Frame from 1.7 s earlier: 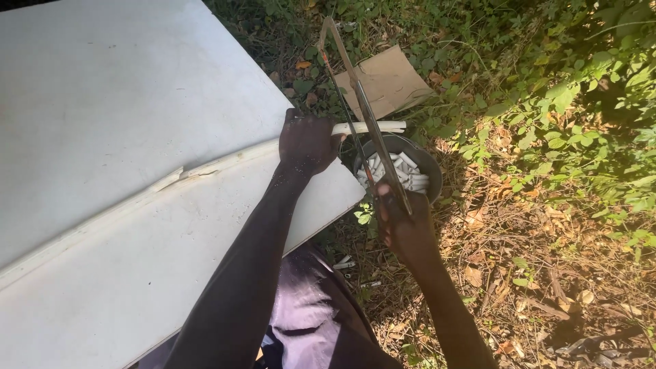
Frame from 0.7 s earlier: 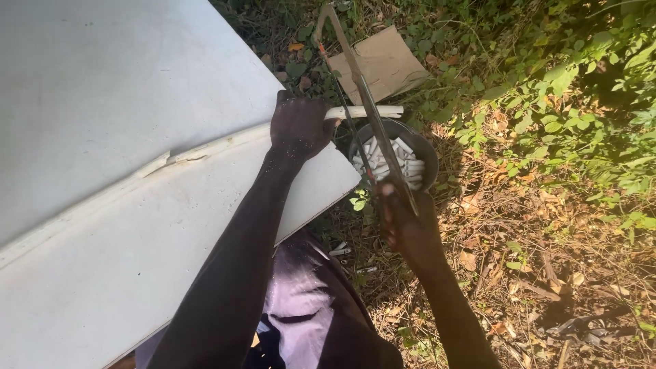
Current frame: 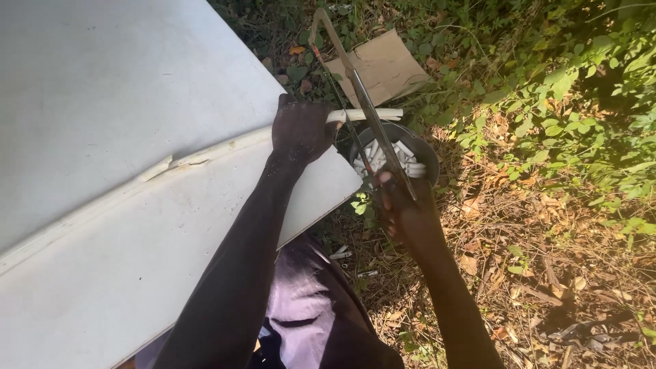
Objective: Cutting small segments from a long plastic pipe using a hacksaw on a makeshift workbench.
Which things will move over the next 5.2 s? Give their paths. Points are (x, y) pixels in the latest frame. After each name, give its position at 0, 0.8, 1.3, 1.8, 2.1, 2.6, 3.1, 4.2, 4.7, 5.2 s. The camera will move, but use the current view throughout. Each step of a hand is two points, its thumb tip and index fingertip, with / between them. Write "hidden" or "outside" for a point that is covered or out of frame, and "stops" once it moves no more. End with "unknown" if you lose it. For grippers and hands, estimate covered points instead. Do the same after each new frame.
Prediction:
metal hacksaw: (361, 109) (358, 107) (354, 115) (360, 159) (353, 105) (355, 103) (366, 113) (373, 126) (371, 125) (375, 141)
left hand: (337, 122)/(327, 114) (341, 123)/(325, 121) (342, 124)/(325, 121) (342, 124)/(321, 126) (343, 122)/(319, 126) (335, 125)/(325, 115) (335, 127)/(329, 114) (337, 125)/(326, 122) (338, 129)/(328, 118) (336, 124)/(331, 119)
right hand: (390, 174)/(381, 208) (377, 188)/(373, 187) (371, 208)/(363, 233) (368, 253)/(363, 275) (360, 207)/(357, 221) (381, 184)/(370, 208) (396, 184)/(389, 220) (400, 198)/(404, 232) (398, 201)/(397, 230) (399, 213)/(408, 249)

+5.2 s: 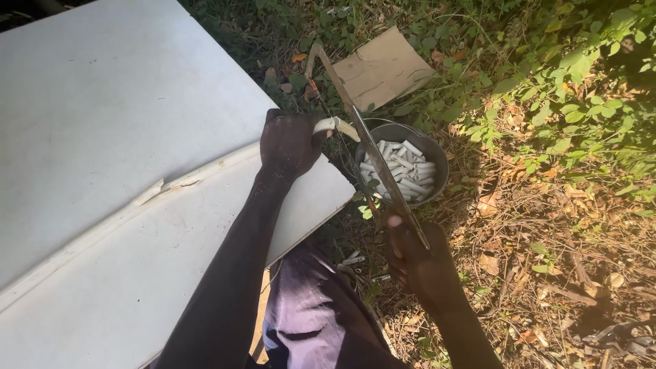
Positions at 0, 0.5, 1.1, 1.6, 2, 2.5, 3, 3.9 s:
metal hacksaw: (361, 144) (361, 138) (360, 128) (356, 84) (167, 80) (178, 115) stops
long white plastic pipe: (157, 191) (157, 186) (159, 189) (160, 184) (143, 201) (137, 208) (133, 201) (129, 210)
short white pipe segment: (348, 130) (348, 130) (348, 130) (348, 130) (348, 130) (344, 129) (339, 127) (348, 151)
right hand: (389, 218)/(401, 254) (390, 216)/(396, 248) (396, 204)/(401, 242) (363, 165)/(362, 200) (210, 145)/(222, 143) (306, 113)/(312, 121) (334, 129)/(331, 129) (343, 143)/(337, 134)

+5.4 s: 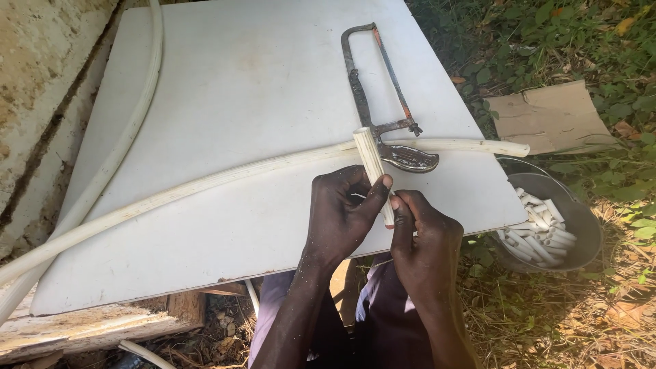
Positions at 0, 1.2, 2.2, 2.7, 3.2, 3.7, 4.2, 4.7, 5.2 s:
short white pipe segment: (374, 174) (352, 177) (357, 190) (366, 202) (339, 195) (342, 185) (354, 188) (352, 189) (355, 203)
left hand: (390, 176)/(369, 213) (365, 198)/(367, 203) (351, 211)/(358, 222) (362, 227)/(373, 233) (342, 219)/(353, 216) (361, 204)/(365, 210) (361, 190)/(358, 205) (355, 193)/(359, 211) (353, 212)/(362, 240)
right hand: (400, 201)/(390, 205) (373, 201)/(374, 200) (388, 207)/(373, 216) (393, 211)/(375, 218) (360, 219)/(355, 217) (363, 201)/(359, 188) (366, 197)/(361, 183) (373, 193)/(364, 191) (377, 191)/(359, 212)

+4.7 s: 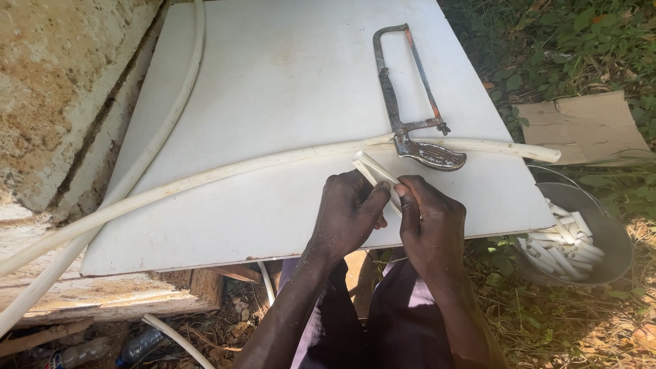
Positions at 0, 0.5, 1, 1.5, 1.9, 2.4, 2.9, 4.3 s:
short white pipe segment: (380, 180) (383, 195) (375, 192) (390, 203) (382, 195) (374, 194) (323, 253) hidden
left hand: (383, 185)/(385, 203) (382, 201)/(388, 230) (381, 193)/(390, 214) (377, 185)/(395, 171) (381, 192)/(386, 172) (374, 192)/(377, 173) (225, 143)/(252, 141) (375, 112)/(371, 88)
right hand: (402, 185)/(392, 184) (405, 184)/(385, 205) (399, 190)/(380, 202) (396, 201)/(371, 219) (386, 209)/(376, 201) (374, 222)/(378, 211) (333, 237)/(361, 221) (424, 167)/(431, 141)

